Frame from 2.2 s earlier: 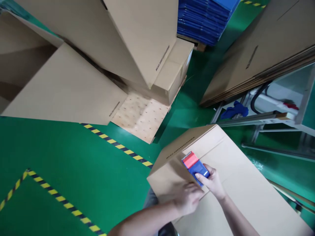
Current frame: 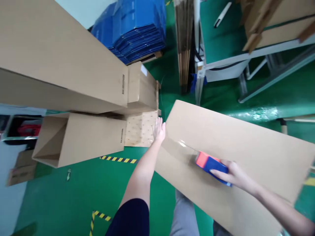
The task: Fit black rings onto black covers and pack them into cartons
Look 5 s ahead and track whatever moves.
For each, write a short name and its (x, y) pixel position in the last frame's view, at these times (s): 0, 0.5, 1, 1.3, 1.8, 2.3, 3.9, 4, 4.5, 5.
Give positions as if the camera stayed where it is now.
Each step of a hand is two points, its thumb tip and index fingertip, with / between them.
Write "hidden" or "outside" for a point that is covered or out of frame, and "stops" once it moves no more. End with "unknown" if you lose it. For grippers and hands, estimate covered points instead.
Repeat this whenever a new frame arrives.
blue and orange tape dispenser: (213, 167) (302, 207) (297, 203) outside outside (310, 232) hidden (300, 216) (301, 218) outside
large brown cardboard carton: (229, 167) (196, 153) (202, 151) (199, 149) (214, 153) (203, 143) (236, 144) (236, 144) (237, 161) (231, 156)
left hand: (164, 124)/(162, 119) (164, 121)/(159, 115) (250, 158)/(248, 143) (249, 158)/(247, 142) (283, 193)/(299, 202) (279, 205)/(278, 200) outside outside outside outside/(311, 134)
right hand: (212, 171)/(221, 174) (299, 210)/outside (295, 204)/(303, 208) outside outside (311, 229)/outside unknown

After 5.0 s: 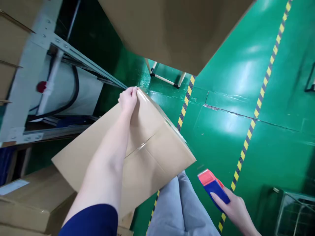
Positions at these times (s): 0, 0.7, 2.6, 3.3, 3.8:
blue and orange tape dispenser: (214, 189) (217, 183) outside (156, 233) hidden
large brown cardboard carton: (128, 154) (131, 155) (126, 162) (137, 152) (121, 182)
left hand: (136, 88)/(135, 90) (175, 179)/(171, 163) (83, 164)/(84, 168) (83, 163)/(86, 166) (77, 169)/(80, 170)
right hand: (213, 191)/(215, 189) (214, 184)/(215, 184) outside (157, 232)/outside unknown

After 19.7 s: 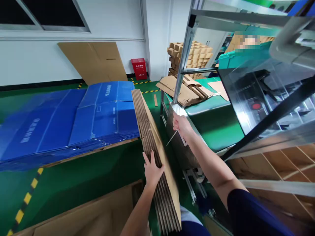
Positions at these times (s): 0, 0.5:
white plastic strap: (172, 136) (157, 142)
right hand: (173, 111)/(178, 125) (140, 95)/(156, 118)

